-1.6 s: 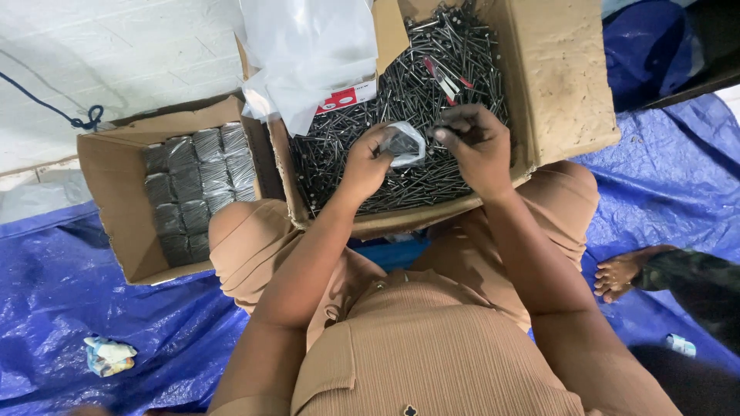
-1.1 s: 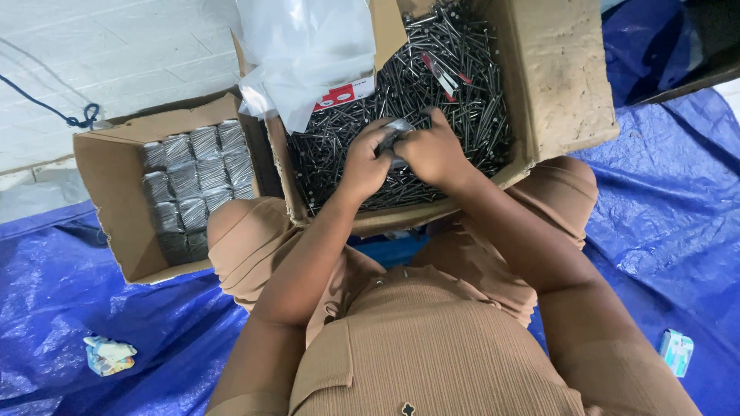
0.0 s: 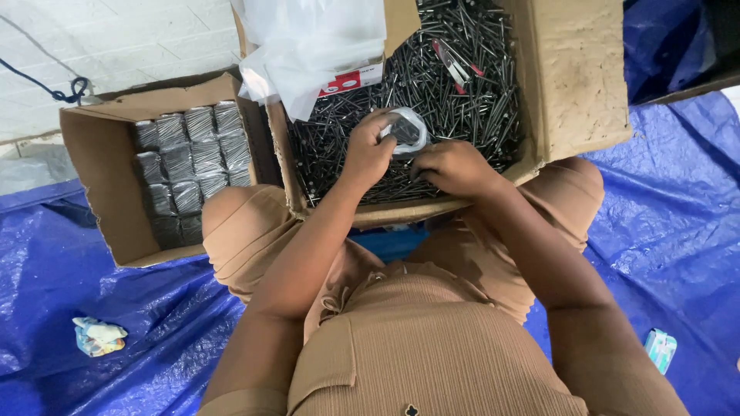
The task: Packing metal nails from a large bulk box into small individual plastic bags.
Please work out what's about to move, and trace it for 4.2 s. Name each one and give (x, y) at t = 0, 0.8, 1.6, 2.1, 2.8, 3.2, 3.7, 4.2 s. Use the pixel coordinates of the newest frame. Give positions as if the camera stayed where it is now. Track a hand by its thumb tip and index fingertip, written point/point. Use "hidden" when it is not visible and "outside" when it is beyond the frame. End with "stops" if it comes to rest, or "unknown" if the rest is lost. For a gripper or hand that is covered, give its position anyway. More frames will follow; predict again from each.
left hand: (388, 133)/(398, 111) (393, 138)/(408, 118) (394, 139)/(412, 123) (391, 138)/(405, 117) (393, 137)/(412, 121) (398, 144)/(415, 125) (391, 134)/(403, 113) (390, 134)/(398, 112)
right hand: (421, 175)/(416, 170) (435, 139)/(440, 124) (417, 138)/(416, 151) (408, 189)/(407, 179) (447, 141)/(443, 132) (425, 144)/(419, 144) (416, 171)/(415, 166) (422, 164)/(417, 169)

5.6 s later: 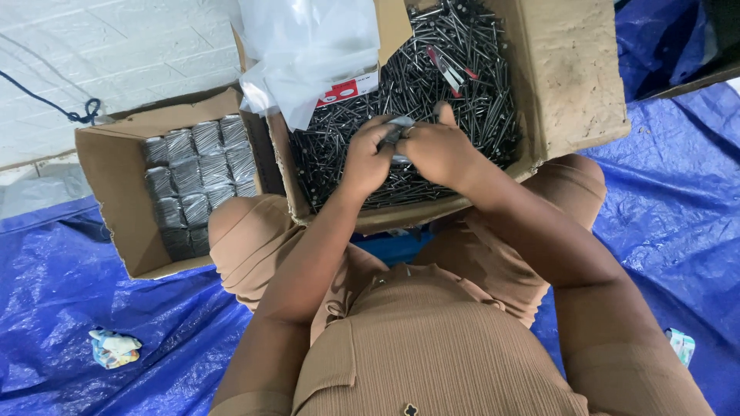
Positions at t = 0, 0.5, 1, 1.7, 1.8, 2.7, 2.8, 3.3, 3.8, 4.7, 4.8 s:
left hand: (392, 142)/(407, 131) (386, 140)/(399, 120) (387, 138)/(404, 121) (395, 143)/(412, 140) (397, 143)/(414, 137) (389, 138)/(402, 125) (388, 138)/(402, 125) (388, 144)/(404, 129) (396, 145)/(410, 132) (382, 134)/(399, 119) (379, 133)/(394, 117)
right hand: (413, 151)/(410, 155) (427, 180)/(420, 182) (426, 174)/(411, 150) (424, 147)/(410, 144) (420, 150)/(418, 158) (435, 185)/(429, 186) (433, 190)/(424, 182) (447, 151)/(437, 142) (423, 152)/(417, 157) (410, 171)/(407, 161) (413, 172)/(406, 156)

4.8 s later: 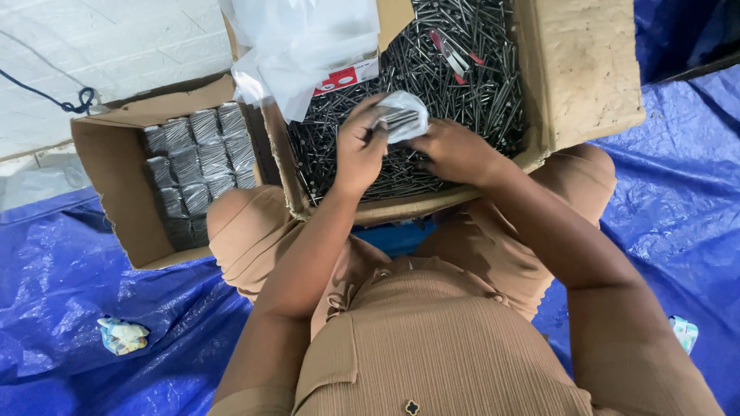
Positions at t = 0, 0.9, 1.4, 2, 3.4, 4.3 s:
small clear plastic bag of nails: (402, 117) (389, 111) (379, 110) (376, 105) (403, 128) (392, 119)
left hand: (380, 124)/(395, 108) (368, 116)/(377, 105) (354, 114)/(366, 102) (351, 115)/(362, 98) (385, 135)/(396, 117) (380, 130)/(397, 115)
right hand: (416, 165)/(409, 148) (388, 175)/(384, 162) (382, 177)/(380, 163) (401, 185)/(375, 173) (474, 118)/(467, 114) (403, 129)/(402, 135)

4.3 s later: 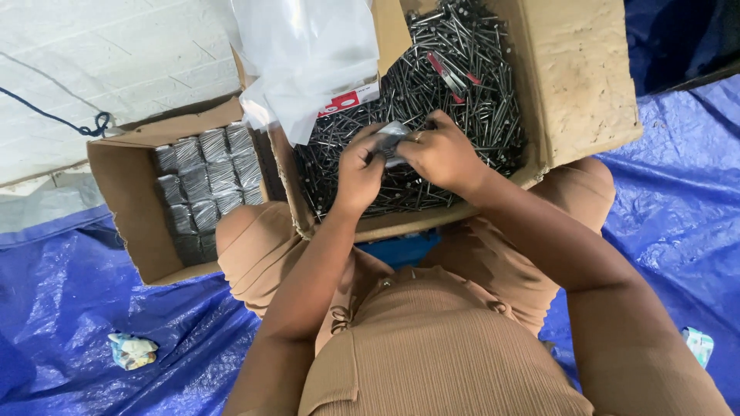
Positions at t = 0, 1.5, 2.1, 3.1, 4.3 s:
right hand: (403, 149)/(402, 154) (443, 135)/(439, 133) (411, 142)/(403, 146) (411, 136)/(408, 132) (447, 169)/(445, 155)

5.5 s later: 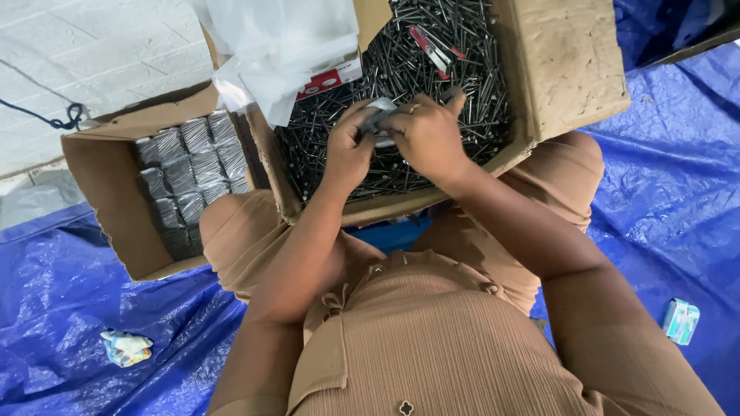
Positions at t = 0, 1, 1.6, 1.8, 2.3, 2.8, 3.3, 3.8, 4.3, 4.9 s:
small clear plastic bag of nails: (380, 119) (385, 121) (384, 119) (381, 120) (386, 119) (384, 117) (377, 120) (384, 117) (402, 124) (394, 123)
right hand: (393, 125)/(390, 130) (414, 150)/(413, 144) (397, 120)/(396, 118) (393, 131)/(394, 127) (406, 162)/(403, 170) (406, 166)/(398, 167) (398, 128)/(394, 138) (397, 155)/(395, 124) (458, 156)/(452, 140) (450, 165)/(444, 149)

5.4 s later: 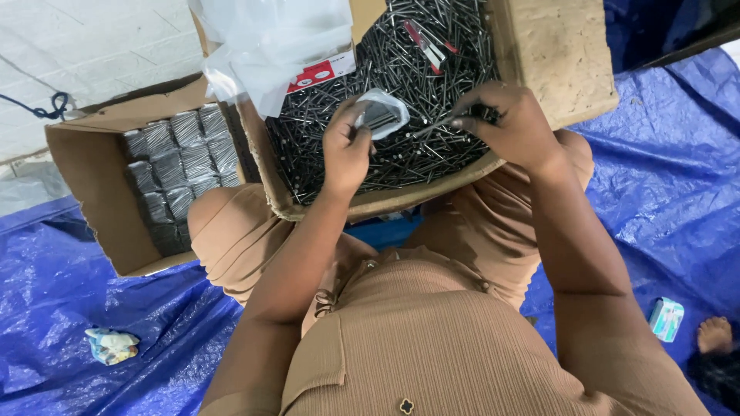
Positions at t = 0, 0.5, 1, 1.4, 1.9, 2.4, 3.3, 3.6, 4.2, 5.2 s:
metal nail: (435, 125) (402, 106) hidden hidden hidden hidden hidden hidden hidden hidden
left hand: (363, 132)/(372, 105) (363, 128)/(375, 107) (364, 125)/(378, 109) (366, 131)/(385, 106) (373, 133)/(391, 111) (364, 126)/(374, 104) (364, 126)/(377, 107) (367, 132)/(387, 108) stops
right hand: (450, 124)/(452, 113) (415, 100)/(424, 68) (393, 124)/(386, 132) (400, 123)/(403, 136) (419, 120)/(416, 108) (418, 154)/(413, 142) (388, 124)/(387, 117) (405, 121)/(401, 127) (396, 133)/(394, 135) (405, 117)/(403, 122)

